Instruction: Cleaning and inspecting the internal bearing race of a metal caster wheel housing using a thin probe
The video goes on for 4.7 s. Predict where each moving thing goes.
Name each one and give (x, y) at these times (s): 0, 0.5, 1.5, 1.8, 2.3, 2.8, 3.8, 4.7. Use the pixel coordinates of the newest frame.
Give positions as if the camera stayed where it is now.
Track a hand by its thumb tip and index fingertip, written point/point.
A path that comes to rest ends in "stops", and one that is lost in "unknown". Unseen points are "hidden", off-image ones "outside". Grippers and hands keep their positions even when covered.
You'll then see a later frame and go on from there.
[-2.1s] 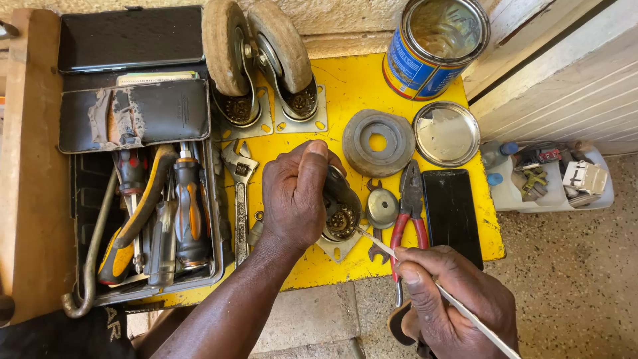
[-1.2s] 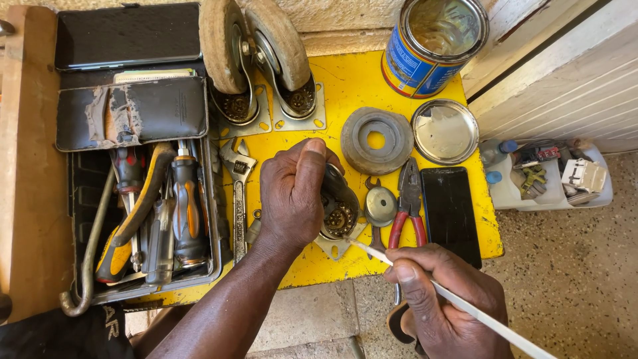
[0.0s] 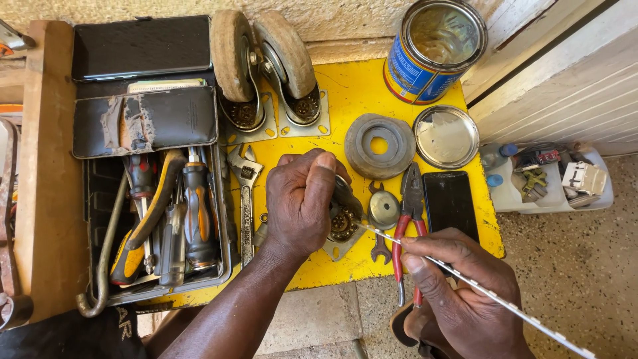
metal caster housing without wheel: (341, 215) (342, 213) (340, 212) (342, 211) (342, 210) (342, 213) (360, 217) (360, 218)
thin white LED strip: (469, 282) (412, 312) (409, 294) (408, 282) (404, 289) (412, 282) (391, 287) (389, 294)
left hand: (326, 158)/(341, 190) (322, 149)/(344, 184) (316, 147)/(347, 184) (318, 146)/(349, 185) (313, 146)/(346, 183) (319, 146)/(346, 183) (347, 178)/(363, 201) (347, 179)/(365, 203)
right hand: (410, 263)/(404, 247) (402, 354)/(374, 284) (421, 319)/(381, 269) (408, 299)/(393, 269) (390, 296)/(387, 267) (402, 294)/(404, 265) (387, 284)/(371, 266) (379, 297)/(370, 266)

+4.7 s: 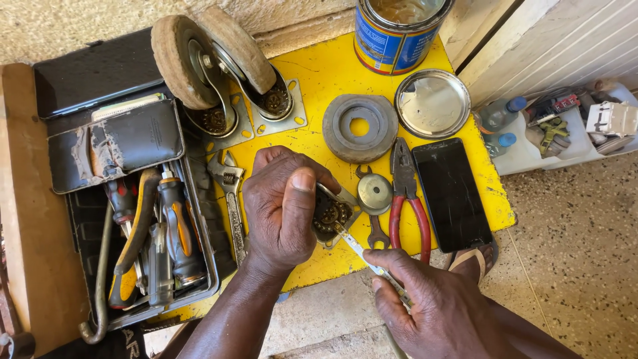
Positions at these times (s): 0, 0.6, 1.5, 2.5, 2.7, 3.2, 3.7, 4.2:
left hand: (303, 174)/(337, 195) (302, 172)/(336, 196) (304, 173)/(337, 196) (304, 173)/(337, 196) (303, 170)/(336, 197) (302, 167)/(335, 194) (300, 166)/(331, 192) (294, 162)/(331, 193)
right hand: (381, 287)/(367, 255) (387, 294)/(369, 264) (388, 298)/(375, 269) (385, 291)/(372, 268) (395, 281)/(376, 263) (384, 278)/(366, 260) (395, 290)/(376, 287) (394, 280)/(376, 273)

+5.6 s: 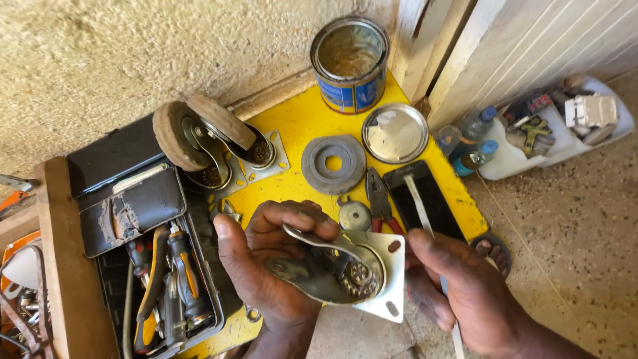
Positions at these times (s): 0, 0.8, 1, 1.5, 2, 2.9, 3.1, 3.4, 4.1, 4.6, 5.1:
metal caster housing without wheel: (344, 271) (355, 255) (362, 252) (368, 248) (371, 239) (329, 242) (329, 234) (331, 231) (338, 238) (340, 245) (340, 248)
thin white LED strip: (439, 269) (457, 270) (448, 246) (465, 252) (458, 259) (453, 252) (475, 251) (502, 232) (436, 312) (427, 317) (432, 310)
left hand: (216, 224)/(305, 228) (222, 210)/(298, 208) (225, 207)/(301, 208) (238, 197)/(313, 203) (250, 194)/(324, 189) (241, 190)/(314, 200) (241, 185)/(312, 195) (242, 184)/(306, 195) (268, 188)/(323, 200) (271, 188)/(327, 204) (276, 194)/(331, 209)
right hand: (418, 237)/(398, 275) (404, 269)/(409, 225) (426, 246)/(412, 255) (422, 277)/(421, 243) (424, 258)/(413, 225) (444, 252)/(452, 180) (485, 248)/(467, 220) (501, 287)/(491, 196) (406, 308)/(393, 279) (392, 304)/(382, 278) (396, 306)/(386, 279)

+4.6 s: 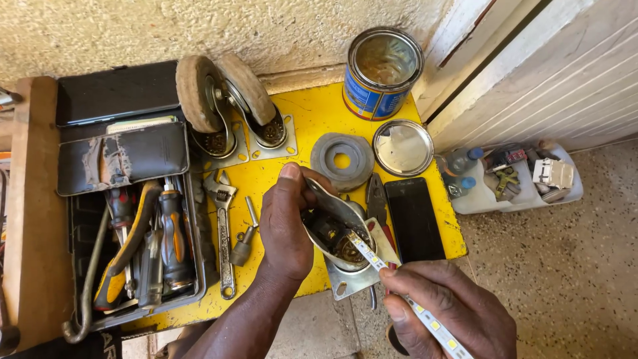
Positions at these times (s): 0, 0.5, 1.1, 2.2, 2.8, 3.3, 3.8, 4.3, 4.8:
metal caster housing without wheel: (342, 237) (344, 240) (343, 244) (345, 253) (348, 259) (350, 258) (353, 259) (360, 258) (359, 253)
thin white LED strip: (424, 316) (433, 309) (424, 310) (445, 316) (442, 311) (441, 310) (440, 313) (438, 320) (441, 315)
left hand: (287, 167)/(335, 196) (294, 174)/(339, 202) (295, 178)/(341, 203) (299, 181)/(344, 209) (306, 193)/(347, 219) (308, 194)/(349, 220) (313, 205)/(351, 228) (319, 208)/(354, 230) (323, 213)/(357, 235)
right hand: (391, 300)/(385, 274) (401, 301)/(391, 275) (394, 298)/(385, 277) (419, 307)/(399, 291) (413, 304)/(394, 289) (416, 305)/(393, 291) (420, 314)/(397, 299) (414, 320)/(401, 303) (422, 316)/(400, 303)

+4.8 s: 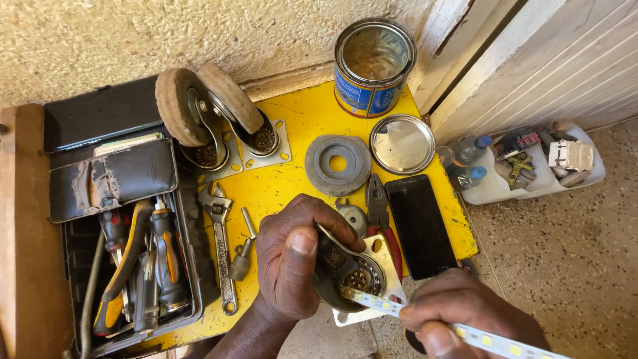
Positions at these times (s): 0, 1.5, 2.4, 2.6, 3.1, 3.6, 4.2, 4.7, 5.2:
metal caster housing without wheel: (352, 269) (341, 260) (339, 257) (327, 263) (342, 277) (341, 277) (349, 279) (351, 276) (352, 273)
thin white LED strip: (449, 329) (466, 296) (455, 303) (478, 299) (451, 327) (453, 331) (455, 332) (464, 320) (458, 318)
left hand: (307, 229)/(351, 247) (314, 201)/(313, 237) (307, 195)/(312, 230) (291, 214)/(332, 229) (286, 241)/(343, 247) (284, 241)/(343, 248) (299, 246)/(352, 254) (314, 251)/(359, 254) (316, 241)/(356, 249)
right hand: (427, 332)/(405, 316) (459, 300)/(431, 284) (444, 311)/(428, 281) (490, 312)/(453, 291) (449, 336)/(427, 316) (450, 343)/(427, 323) (449, 340)/(428, 325) (436, 326)/(413, 309) (423, 317)/(400, 301)

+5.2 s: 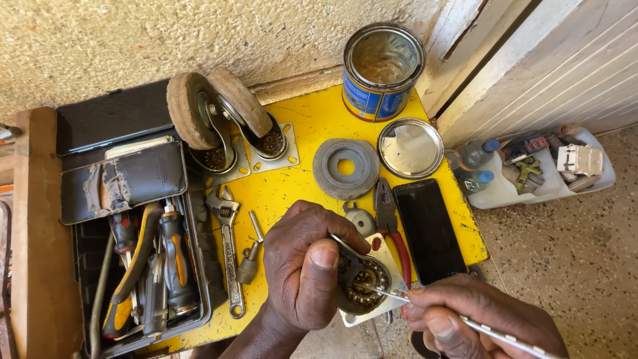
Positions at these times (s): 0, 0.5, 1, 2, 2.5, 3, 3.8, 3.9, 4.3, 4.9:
thin white LED strip: (469, 322) (457, 325) (485, 318) (500, 326) (486, 310) (491, 286) (480, 301) (486, 299) (486, 299) (477, 298)
left hand: (327, 245)/(365, 253) (334, 246)/(363, 249) (350, 261)/(366, 253) (387, 285)/(385, 277) (334, 261)/(364, 257) (322, 263)/(360, 251) (311, 275)/(360, 254) (308, 270)/(357, 251) (318, 267)/(359, 252) (329, 257)/(359, 252)
right hand: (433, 322)/(409, 304) (427, 320)/(406, 303) (453, 311)/(430, 304) (438, 318)/(419, 307) (442, 304)/(419, 294) (475, 286)/(447, 278) (461, 305)/(433, 296) (466, 302)/(444, 292) (481, 305)/(451, 296) (461, 313)/(439, 290)

